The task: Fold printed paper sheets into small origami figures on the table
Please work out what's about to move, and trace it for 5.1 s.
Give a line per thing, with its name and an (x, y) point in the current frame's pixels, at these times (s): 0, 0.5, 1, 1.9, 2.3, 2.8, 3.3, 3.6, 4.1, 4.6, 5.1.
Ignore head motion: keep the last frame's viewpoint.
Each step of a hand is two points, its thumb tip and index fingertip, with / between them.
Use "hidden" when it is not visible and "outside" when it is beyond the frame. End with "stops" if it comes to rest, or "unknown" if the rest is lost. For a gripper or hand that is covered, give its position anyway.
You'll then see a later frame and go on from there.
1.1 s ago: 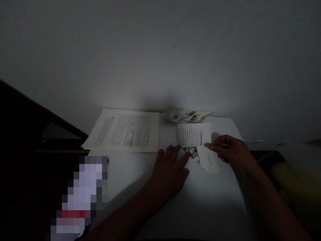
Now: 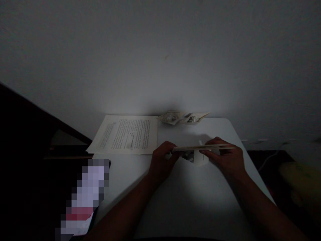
partly folded printed page with photo: (196, 152) (196, 165) (193, 158) (189, 150) (187, 146) (188, 146) (187, 145) (186, 145) stops
left hand: (181, 152)/(179, 153) (179, 154)/(181, 152) (179, 156)/(181, 151) (174, 157)/(176, 156) (175, 153)/(168, 155) (175, 151)/(168, 154) (176, 152)/(169, 154) stops
right hand: (202, 150)/(206, 148) (206, 154)/(203, 151) (201, 153)/(197, 151) (197, 159)/(194, 157) (194, 154)/(194, 151) (193, 153)/(193, 150) (193, 153)/(195, 152) (194, 152)/(200, 149) (180, 163)/(177, 159) (181, 161)/(180, 159) (193, 160)/(194, 161)

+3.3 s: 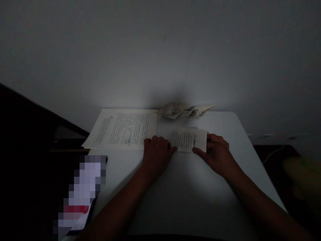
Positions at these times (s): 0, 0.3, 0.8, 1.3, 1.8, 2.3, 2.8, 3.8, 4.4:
partly folded printed page with photo: (188, 141) (186, 141) (185, 139) (185, 139) (185, 140) (185, 141) (183, 138) stops
left hand: (176, 148)/(168, 150) (176, 149)/(168, 150) (176, 149)/(168, 151) (176, 149)/(169, 151) (176, 150)/(169, 151) (176, 148)/(169, 151) (173, 149)/(167, 150) (164, 139)/(162, 142) (174, 150)/(167, 150)
right hand: (195, 149)/(196, 148) (195, 148)/(201, 145) (180, 160)/(177, 155) (181, 158)/(180, 156) (194, 157)/(195, 157) (201, 152)/(199, 152) (181, 150)/(186, 153) (168, 151)/(183, 151) (177, 150)/(183, 149)

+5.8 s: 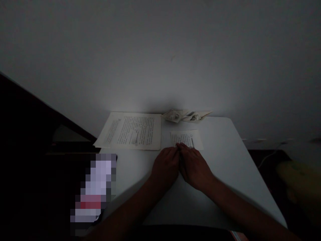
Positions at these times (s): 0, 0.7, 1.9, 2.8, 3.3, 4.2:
partly folded printed page with photo: (185, 139) (181, 140) (184, 142) (187, 143) (190, 141) (190, 145)
left hand: (178, 159)/(182, 152) (180, 160)/(183, 153) (181, 163)/(183, 153) (180, 161)/(183, 153) (175, 155)/(176, 145) (177, 156)/(182, 155)
right hand: (180, 161)/(176, 149) (184, 152)/(183, 138) (190, 146)/(191, 132) (194, 140)/(193, 134) (202, 136)/(204, 134) (204, 145)/(211, 141)

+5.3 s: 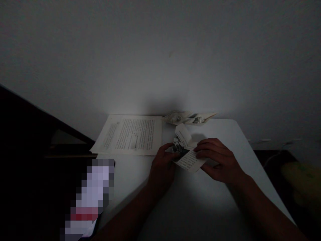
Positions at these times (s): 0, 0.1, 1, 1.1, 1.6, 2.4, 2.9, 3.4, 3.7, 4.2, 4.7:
partly folded printed page with photo: (188, 151) (188, 153) (188, 159) (187, 159) (182, 155) (183, 154) (184, 148) (185, 149) (187, 148) (191, 146) (192, 145)
left hand: (171, 162)/(181, 156) (171, 164)/(182, 156) (172, 160)/(179, 152) (171, 160)/(179, 151) (169, 158)/(175, 149) (170, 159)/(177, 151) (171, 159)/(178, 151) (172, 157)/(178, 151) (171, 160)/(177, 148) (188, 174)/(189, 156) (186, 174)/(188, 156)
right hand: (200, 161)/(197, 158) (199, 163)/(196, 158) (194, 168)/(188, 158) (193, 169)/(187, 159) (189, 178)/(183, 163) (190, 174)/(184, 166) (189, 164)/(185, 163) (190, 155)/(193, 160) (191, 153)/(193, 158) (193, 151)/(198, 158) (194, 150)/(197, 156)

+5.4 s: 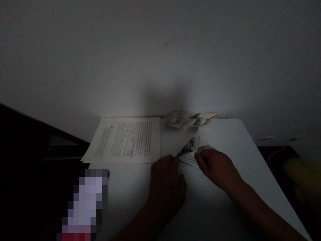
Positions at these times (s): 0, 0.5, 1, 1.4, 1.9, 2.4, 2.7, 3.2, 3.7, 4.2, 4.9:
left hand: (180, 176)/(181, 160) (189, 183)/(189, 163) (190, 183)/(187, 162) (190, 184)/(188, 165) (189, 181)/(187, 168) (196, 183)/(192, 171) (189, 179)/(185, 171) (186, 177)/(183, 158) (183, 169)/(182, 153) (178, 163)/(179, 161) (178, 160)/(175, 161)
right hand: (196, 154)/(199, 162) (198, 154)/(201, 161) (198, 154)/(201, 160) (198, 153)/(200, 160) (199, 153)/(201, 160) (198, 153)/(201, 160) (197, 153)/(201, 161) (197, 154)/(202, 162) (200, 160)/(203, 166) (201, 163)/(202, 168) (196, 153)/(201, 160)

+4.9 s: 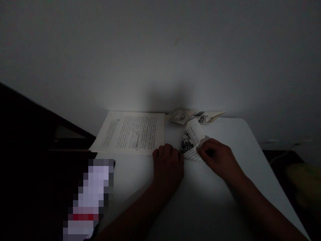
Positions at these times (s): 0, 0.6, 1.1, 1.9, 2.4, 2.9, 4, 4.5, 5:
left hand: (181, 155)/(178, 156) (201, 179)/(198, 159) (202, 181)/(196, 160) (202, 182)/(196, 159) (202, 182)/(196, 160) (202, 182)/(196, 160) (202, 181)/(195, 158) stops

